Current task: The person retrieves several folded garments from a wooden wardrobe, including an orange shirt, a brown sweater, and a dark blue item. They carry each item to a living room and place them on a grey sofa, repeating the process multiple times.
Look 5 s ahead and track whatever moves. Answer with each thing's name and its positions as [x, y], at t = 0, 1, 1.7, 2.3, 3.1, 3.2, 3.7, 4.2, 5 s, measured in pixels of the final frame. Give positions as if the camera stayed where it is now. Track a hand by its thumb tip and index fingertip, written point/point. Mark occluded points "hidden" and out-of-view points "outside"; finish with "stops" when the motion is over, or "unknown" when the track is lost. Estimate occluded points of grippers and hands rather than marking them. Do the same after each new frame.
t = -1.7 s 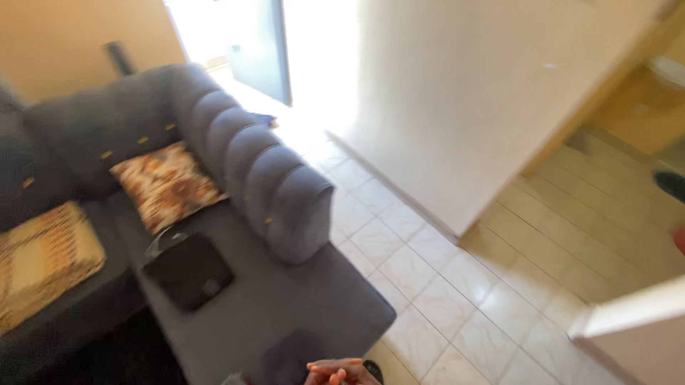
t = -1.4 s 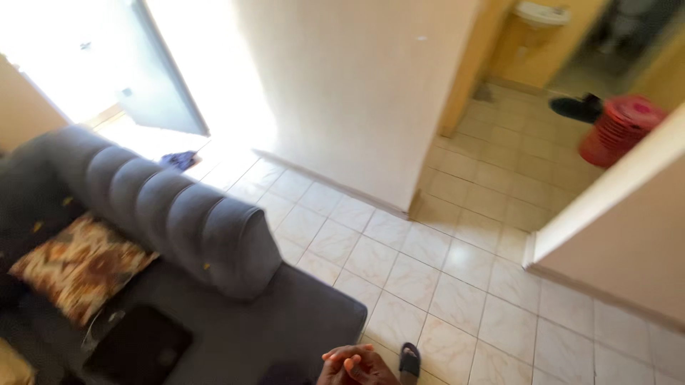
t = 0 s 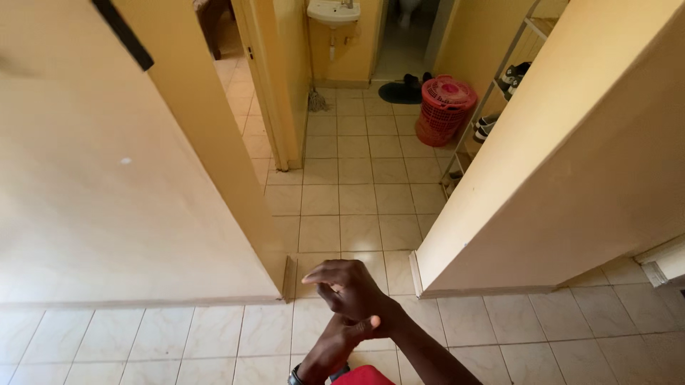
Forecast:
left hand: [374, 316]/[376, 301] [343, 68]/[340, 69] [257, 27]/[255, 22] [195, 47]/[193, 47] [121, 7]/[128, 12] [116, 0]/[123, 5] outside outside outside
right hand: [318, 285]/[308, 280] [337, 84]/[331, 89] [259, 36]/[257, 40] [195, 46]/[194, 50] [132, 15]/[134, 19] [127, 10]/[130, 15] outside/[133, 2] outside outside

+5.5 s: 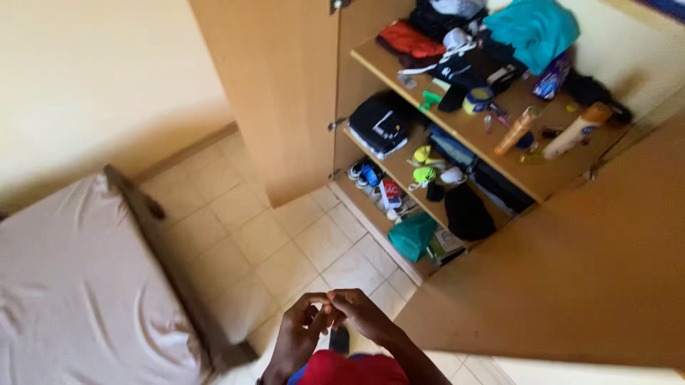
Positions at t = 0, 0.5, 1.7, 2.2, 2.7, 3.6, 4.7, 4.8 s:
folded orange shirt: [410, 41] [410, 41] [410, 41] [408, 38] [401, 24] [412, 23] [383, 28] [382, 30]
left hand: [330, 309]/[332, 302] [339, 187]/[347, 178] [417, 43]/[423, 35] [422, 55]/[430, 44] [421, 45]/[429, 32] [396, 16]/[408, 26] [372, 44]/[386, 50] [370, 40]/[385, 48]
right hand: [334, 293]/[328, 311] [353, 182]/[341, 188] [400, 76]/[395, 85] [401, 67]/[399, 78] [431, 30]/[429, 32] [431, 1]/outside [395, 9]/[396, 14] [397, 18]/[397, 22]

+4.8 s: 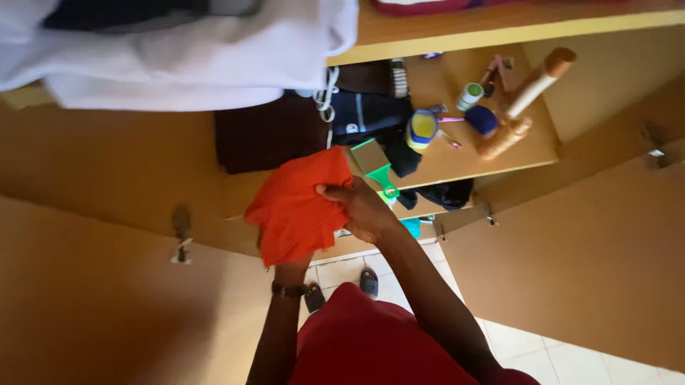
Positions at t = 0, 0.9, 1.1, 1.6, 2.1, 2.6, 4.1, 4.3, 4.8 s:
folded orange shirt: [300, 203] [430, 279] [440, 311] outside outside outside outside outside outside
left hand: [275, 211]/[293, 193] [397, 297]/[392, 258] [412, 304]/[416, 282] [472, 379]/outside outside outside outside outside outside
right hand: [321, 185]/[314, 180] [471, 280]/[462, 266] [474, 311]/[465, 301] outside outside outside outside outside outside

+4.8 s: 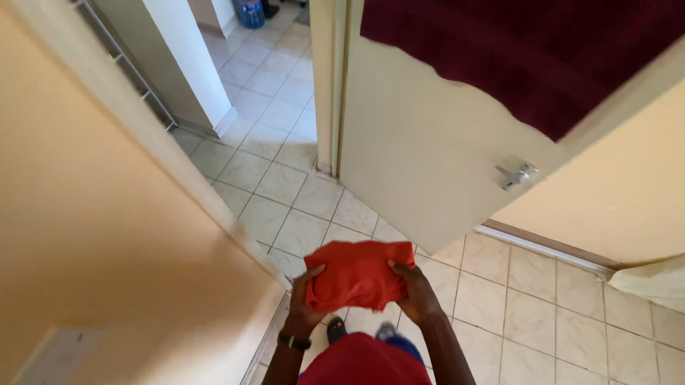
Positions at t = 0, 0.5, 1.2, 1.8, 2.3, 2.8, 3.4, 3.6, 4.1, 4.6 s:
folded orange shirt: [358, 275] [308, 153] [258, 58] outside outside outside outside outside outside outside
left hand: [319, 267]/[332, 266] [286, 145]/[298, 143] [244, 45]/[250, 51] outside outside outside outside outside outside outside
right hand: [394, 262]/[386, 257] [331, 143]/[317, 152] [271, 51]/[258, 68] outside outside outside outside outside outside outside

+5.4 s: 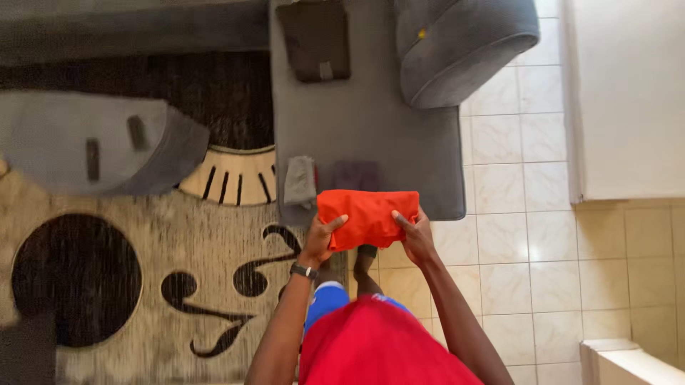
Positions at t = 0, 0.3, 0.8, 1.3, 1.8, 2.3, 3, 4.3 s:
folded orange shirt: [367, 218] [368, 190] [360, 188] [359, 183] [359, 183] [359, 183] hidden hidden
left hand: [344, 220]/[343, 204] [350, 188]/[350, 178] [345, 184]/[340, 176] [347, 197]/[340, 188] [394, 222]/[403, 205] [440, 306]/[456, 307] outside outside
right hand: [394, 215]/[396, 202] [382, 191]/[388, 180] [376, 190]/[381, 183] [380, 214]/[386, 204] [391, 227]/[408, 209] [438, 326]/[457, 293] outside outside

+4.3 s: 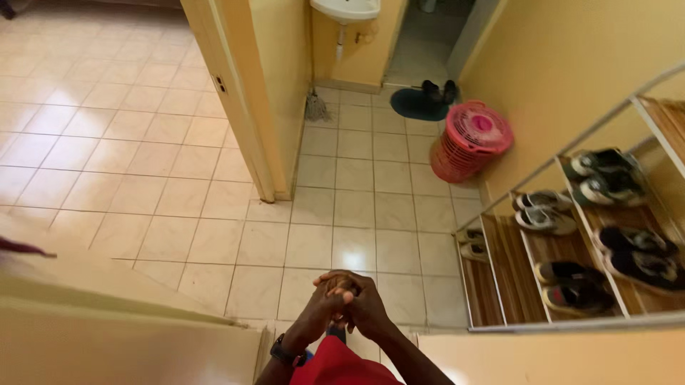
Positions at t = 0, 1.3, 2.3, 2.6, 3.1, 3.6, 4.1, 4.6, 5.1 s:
left hand: [348, 295]/[346, 297] [139, 53]/[145, 62] outside outside outside outside outside outside outside
right hand: [332, 289]/[321, 281] [146, 74]/[148, 84] outside/[82, 6] outside outside outside outside outside outside

